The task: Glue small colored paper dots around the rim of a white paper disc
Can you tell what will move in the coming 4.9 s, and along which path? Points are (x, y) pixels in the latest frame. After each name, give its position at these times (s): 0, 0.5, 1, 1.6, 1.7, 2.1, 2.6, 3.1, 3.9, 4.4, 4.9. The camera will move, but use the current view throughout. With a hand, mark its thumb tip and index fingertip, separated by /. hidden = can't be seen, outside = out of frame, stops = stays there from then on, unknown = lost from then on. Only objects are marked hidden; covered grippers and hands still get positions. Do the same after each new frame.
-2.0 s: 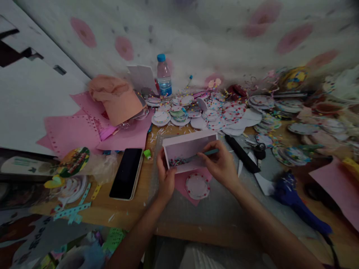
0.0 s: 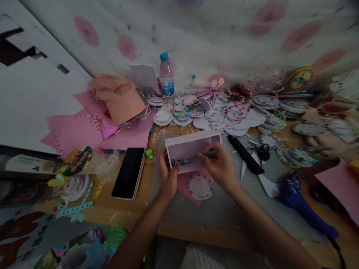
teal tweezers: (202, 155) (202, 155) (197, 159) (196, 160) (196, 160) (198, 159) (196, 160) (201, 158) (201, 160) (206, 146) (205, 141)
left hand: (178, 167)/(166, 148) (178, 162)/(166, 148) (178, 162)/(166, 148) (178, 163)/(166, 148) (178, 162)/(166, 148) (178, 162)/(166, 148) (178, 162)/(166, 148) (178, 162)/(167, 148) (179, 162)/(167, 148) (174, 157)/(164, 146) (185, 147)/(185, 145)
right hand: (199, 153)/(205, 153) (199, 154)/(204, 155) (194, 159)/(198, 159) (194, 159)/(198, 159) (193, 159)/(198, 159) (197, 158)/(202, 158) (196, 160)/(199, 160) (198, 157)/(204, 157) (198, 160)/(206, 160) (203, 144)/(213, 145) (205, 139)/(215, 139)

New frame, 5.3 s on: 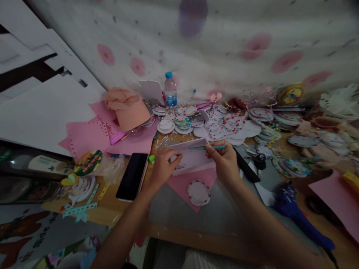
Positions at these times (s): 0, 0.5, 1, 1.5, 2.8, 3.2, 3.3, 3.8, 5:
teal tweezers: (207, 147) (210, 148) (216, 163) (251, 200) (235, 219) (203, 234) (195, 222) (205, 222) (181, 209)
left hand: (183, 156)/(184, 156) (176, 154)/(187, 148) (197, 173)/(199, 172) (190, 202)/(194, 204) (198, 214)/(206, 222) (200, 210)/(212, 224) (192, 204)/(203, 221) (206, 215)/(220, 227) (191, 191)/(187, 207)
right hand: (207, 145)/(214, 146) (208, 146)/(217, 147) (216, 161)/(225, 162) (250, 200)/(263, 202) (237, 222)/(253, 232) (210, 248)/(209, 256) (211, 257)/(211, 250) (204, 237)/(210, 267) unknown

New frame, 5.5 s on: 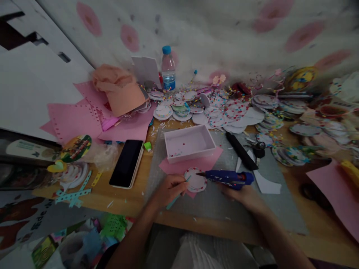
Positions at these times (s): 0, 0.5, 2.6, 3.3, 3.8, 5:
teal tweezers: (177, 195) (176, 196) (175, 195) (209, 210) (227, 170) (214, 172)
blue hot glue gun: (229, 178) (227, 179) hidden (293, 194) stops
left hand: (189, 183)/(181, 196) (189, 183)/(181, 196) (185, 182)/(180, 197) (209, 184)/(204, 204) (177, 167)/(180, 176) (188, 174)/(188, 177)

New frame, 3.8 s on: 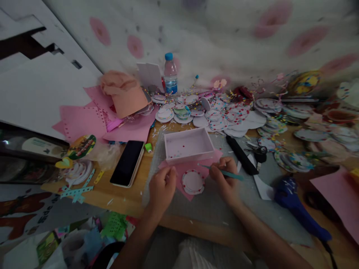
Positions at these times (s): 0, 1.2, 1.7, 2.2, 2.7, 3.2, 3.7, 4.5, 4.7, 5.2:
teal tweezers: (223, 173) (211, 174) (210, 175) (219, 161) (208, 162) (204, 165) (204, 165) (209, 163) (220, 159) (218, 160)
white paper disc with dotted rim: (193, 182) (194, 180) (194, 181) (195, 185) (196, 188) (196, 189) (197, 190) (196, 189) stops
left hand: (175, 169)/(177, 178) (186, 176)/(186, 179) (186, 176)/(186, 179) (188, 178)/(189, 181) (189, 181)/(190, 185) (190, 182)/(190, 186) (190, 182)/(190, 186) (189, 180)/(190, 184) (187, 178)/(188, 182) (173, 165)/(175, 156)
right hand: (213, 167)/(219, 170) (201, 170)/(207, 173) (200, 170)/(207, 174) (213, 158)/(213, 161) (206, 160)/(204, 162) (201, 163)/(202, 165) (200, 163)/(201, 166) (205, 161)/(206, 163) (214, 157)/(211, 155) (212, 158)/(208, 155)

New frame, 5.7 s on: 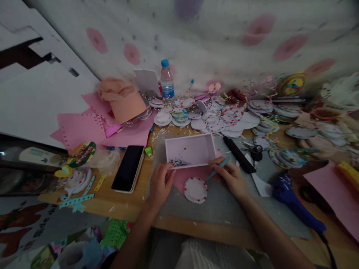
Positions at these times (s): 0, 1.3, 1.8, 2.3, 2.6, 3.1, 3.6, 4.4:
teal tweezers: (218, 169) (211, 159) (210, 159) (209, 157) (208, 158) (195, 164) (181, 164) (206, 181)
left hand: (174, 172)/(174, 168) (175, 175)/(175, 176) (175, 176)/(175, 176) (175, 175)/(175, 176) (175, 175)/(175, 176) (176, 175)/(175, 176) (175, 176)/(176, 176) (181, 181)/(183, 175)
right hand: (213, 165)/(210, 164) (203, 159)/(208, 158) (203, 159)/(208, 160) (201, 160)/(204, 160) (204, 159)/(206, 161) (193, 163)/(193, 167) (188, 160)/(184, 165) (210, 184)/(216, 188)

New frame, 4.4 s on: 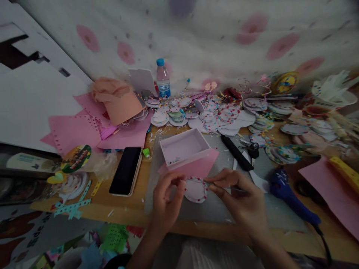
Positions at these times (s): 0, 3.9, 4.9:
teal tweezers: (206, 182) (174, 196) (176, 197)
blue hot glue gun: (288, 194) hidden (217, 171)
left hand: (181, 183)/(183, 176) (186, 178)/(179, 191) (186, 179)/(180, 191)

